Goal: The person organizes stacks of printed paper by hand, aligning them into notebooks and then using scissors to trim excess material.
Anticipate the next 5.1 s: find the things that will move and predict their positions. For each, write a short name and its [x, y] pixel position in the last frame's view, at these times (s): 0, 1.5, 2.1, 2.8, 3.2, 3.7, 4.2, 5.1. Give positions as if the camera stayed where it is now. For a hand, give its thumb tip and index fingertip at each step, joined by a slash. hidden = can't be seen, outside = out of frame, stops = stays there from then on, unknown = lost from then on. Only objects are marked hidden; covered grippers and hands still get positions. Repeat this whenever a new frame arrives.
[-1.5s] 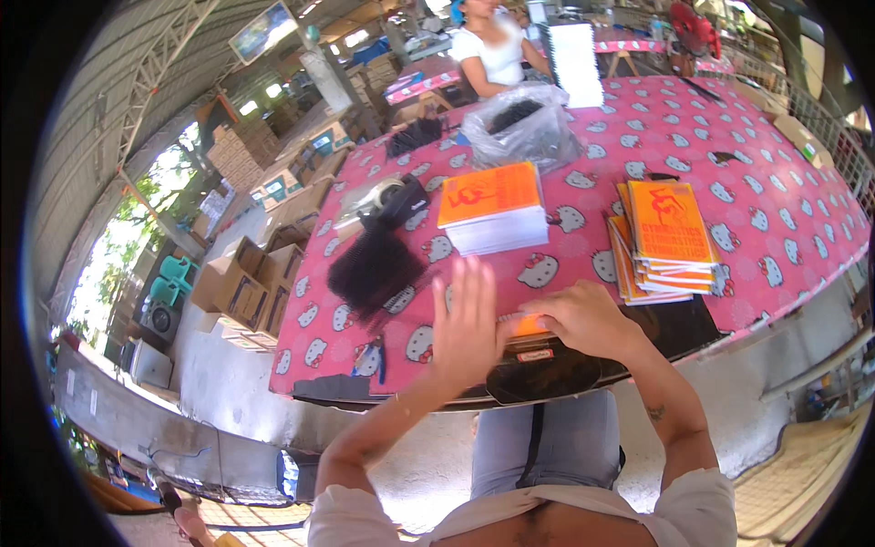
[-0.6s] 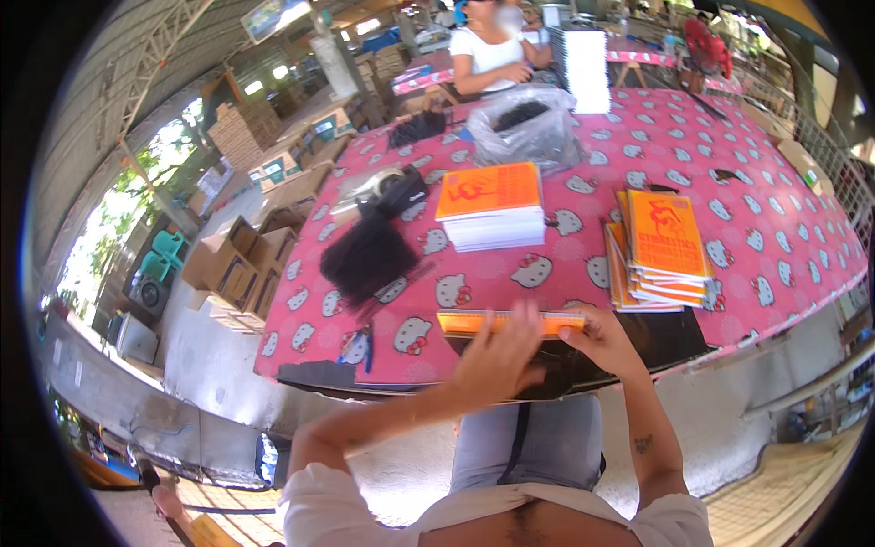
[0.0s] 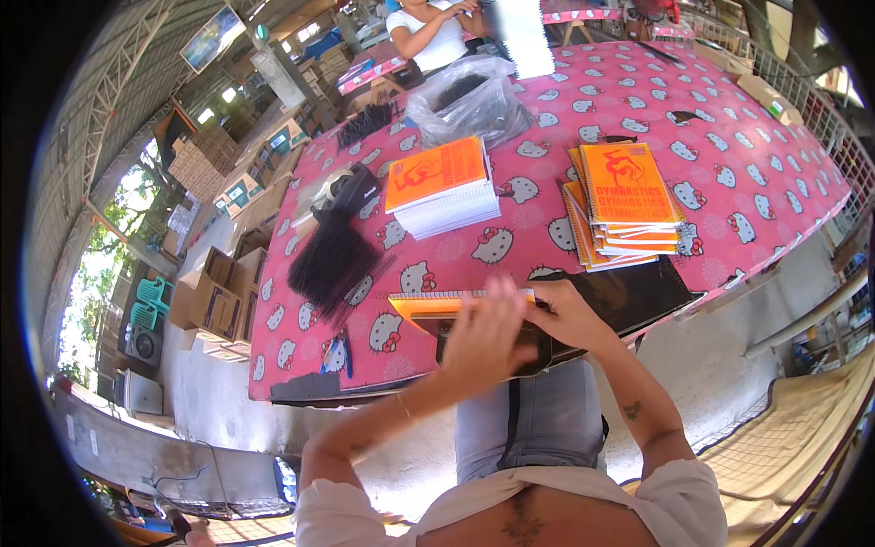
orange notebook: [462, 305] [627, 181] stops
orange notebook: [436, 172] [437, 170] [511, 270] [514, 271] [524, 274] [478, 309] [504, 299] [498, 292]
black spiral coil: hidden hidden hidden hidden hidden hidden [354, 290] [382, 301]
left hand: [534, 342]/[518, 283] [427, 190]/[428, 178] [500, 255]/[507, 238] [498, 285]/[517, 249] [505, 288]/[523, 258] [485, 318]/[489, 284] [374, 274]/[364, 263] [406, 294]/[402, 285]
right hand: [520, 309]/[517, 295] [657, 187]/[678, 144] [554, 293]/[554, 270] [566, 302]/[567, 282] [577, 303]/[579, 288] [539, 327]/[552, 280] [542, 308]/[554, 269] [452, 303]/[451, 288]

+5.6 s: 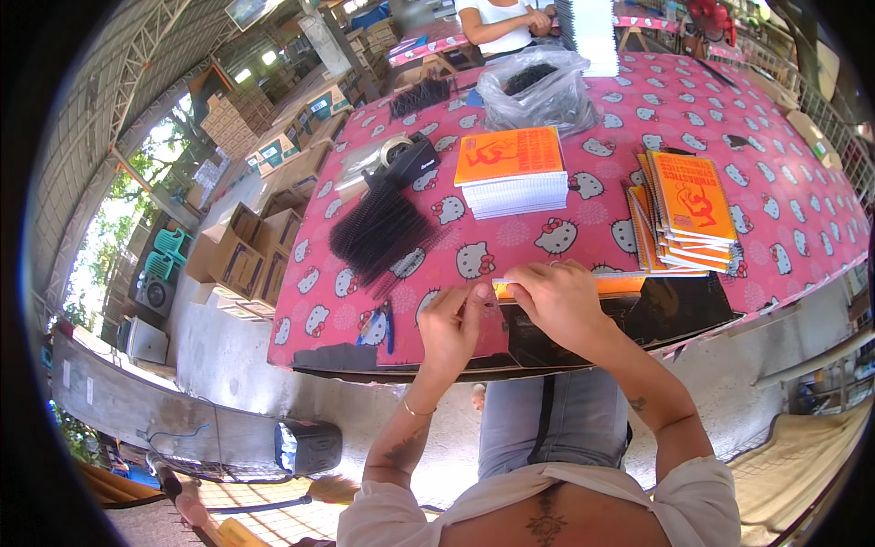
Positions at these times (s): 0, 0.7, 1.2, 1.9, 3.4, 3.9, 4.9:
black spiral coil: [444, 293] [446, 287] [453, 280] [475, 289] [528, 283] stops
left hand: [483, 291]/[481, 288] [492, 294]/[487, 279] [503, 289]/[499, 276] [537, 337]/[504, 285] [567, 352]/[564, 300] [579, 316]/[562, 257] [581, 292]/[577, 282]
right hand: [515, 289]/[516, 279] [515, 291]/[516, 283] [539, 294]/[530, 274] [575, 297]/[559, 273] [577, 302]/[574, 290] [581, 305]/[572, 288] [603, 288]/[595, 280]

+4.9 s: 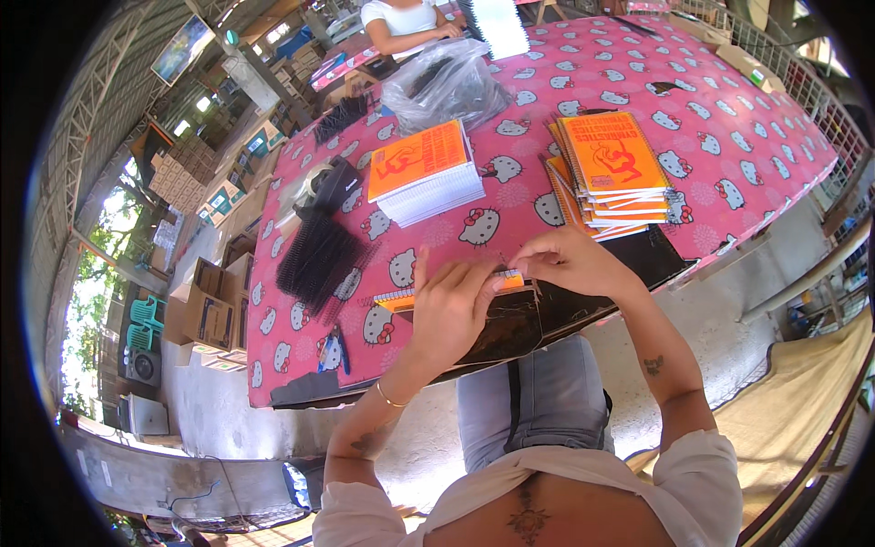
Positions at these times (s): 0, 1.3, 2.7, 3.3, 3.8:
orange notebook: [451, 291] [622, 143] [604, 148] stops
orange notebook: [418, 159] [426, 150] [497, 269] [482, 280] [483, 284]
left hand: [498, 280]/[493, 270] [432, 174]/[430, 158] [483, 266]/[495, 234] [376, 271]/[362, 258] [355, 258]/[349, 248]
right hand: [523, 270]/[515, 263] [662, 146]/[659, 115] [530, 297]/[529, 278] [514, 295]/[521, 263] [504, 289]/[510, 246]

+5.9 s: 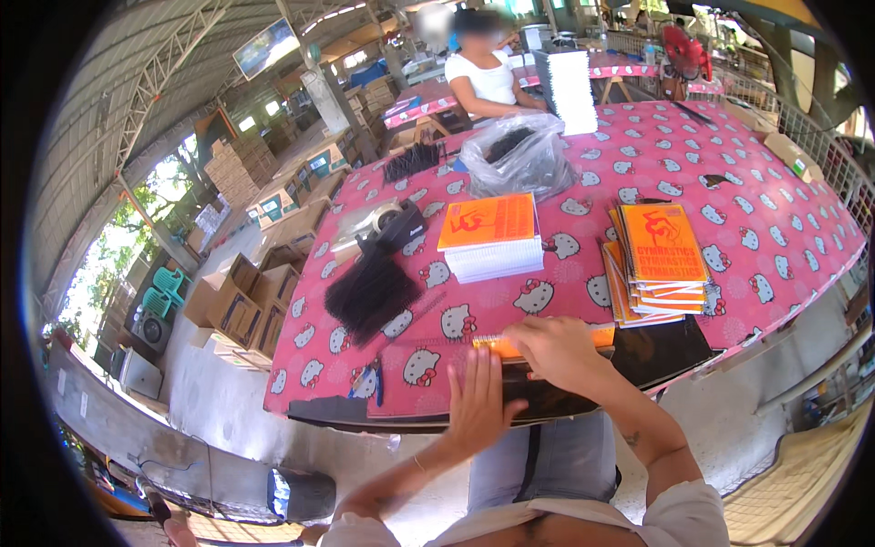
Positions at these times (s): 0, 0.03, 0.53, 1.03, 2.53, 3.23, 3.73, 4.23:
orange notebook: [543, 342] [542, 343] [541, 343] [538, 340] [507, 345] [507, 350] [528, 293] [666, 244]
black spiral coil: [437, 341] [436, 342] [468, 343] [498, 335] [500, 338] [502, 344] [483, 264] hidden
left hand: [528, 398]/[492, 350] [525, 386]/[486, 338] [533, 388]/[514, 337] [535, 385]/[521, 329] [555, 386]/[543, 326] [554, 352]/[550, 341] [514, 305]/[511, 279] [483, 250]/[491, 237]
right hand: [520, 343]/[520, 336] [521, 345]/[520, 337] [562, 343]/[548, 332] [550, 346]/[537, 330] [551, 361]/[542, 344] [577, 347]/[573, 339] [561, 398]/[584, 331] [688, 241]/[701, 210]

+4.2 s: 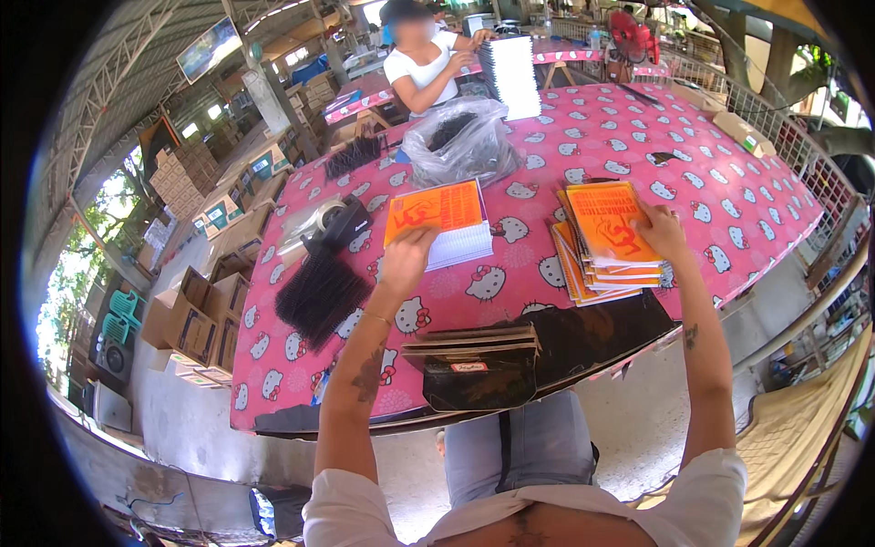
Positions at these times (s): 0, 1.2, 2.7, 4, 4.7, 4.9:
orange notebook: [433, 212] [493, 330] [490, 327] [486, 332] [451, 346] [447, 344]
black spiral coil: hidden [372, 318] [395, 337] [404, 342] [439, 339] [437, 336]
left hand: [426, 244]/[434, 230] [387, 314]/[385, 302] [444, 341]/[421, 306] [476, 353]/[447, 299] [486, 367]/[464, 312] [490, 368]/[465, 310]
right hand: [636, 219]/[648, 188] [520, 341]/[535, 296] [462, 332]/[453, 326] [494, 338]/[474, 309] [487, 342]/[483, 330] [492, 344]/[485, 337]

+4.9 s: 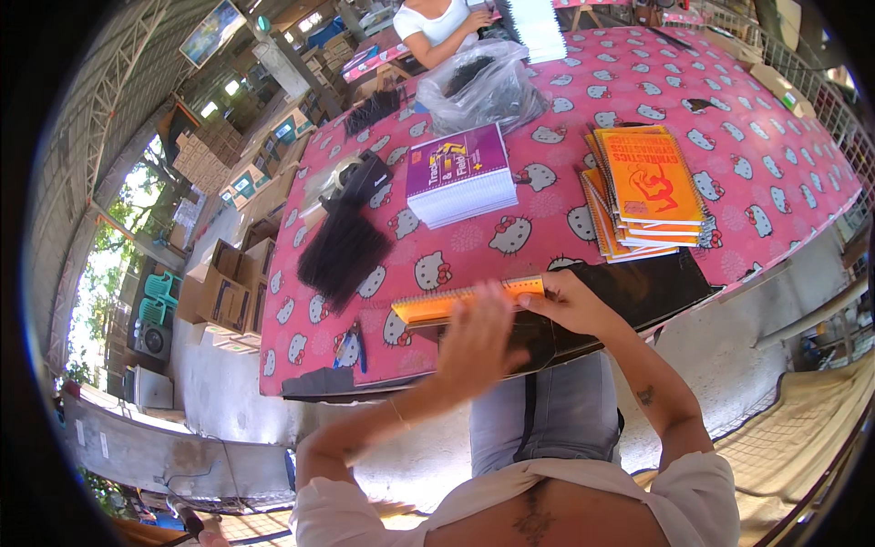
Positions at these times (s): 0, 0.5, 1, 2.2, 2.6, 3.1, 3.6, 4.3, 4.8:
orange notebook: [468, 301] [459, 299] [463, 302] [656, 175] [616, 188] [619, 249] [577, 314] [584, 305] [597, 311]
stack of orange spiral notebooks: [643, 197] [643, 197] [643, 197] [650, 196] [615, 205] [631, 236] [619, 275] [621, 270] [634, 270]
left hand: [515, 327]/[487, 265] [534, 337]/[505, 275] [515, 294]/[508, 285] [608, 163]/[606, 152] [585, 152]/[600, 165] [572, 187]/[604, 195] [555, 187]/[596, 187] [564, 151]/[595, 128] [649, 210]/[648, 152]
right hand: [517, 302]/[509, 294] [513, 307]/[508, 294] [534, 286]/[530, 278] [690, 152]/[670, 177] [649, 166]/[645, 180] [656, 248]/[693, 204] [603, 345]/[710, 299] [602, 338]/[706, 287] [604, 338]/[709, 285]

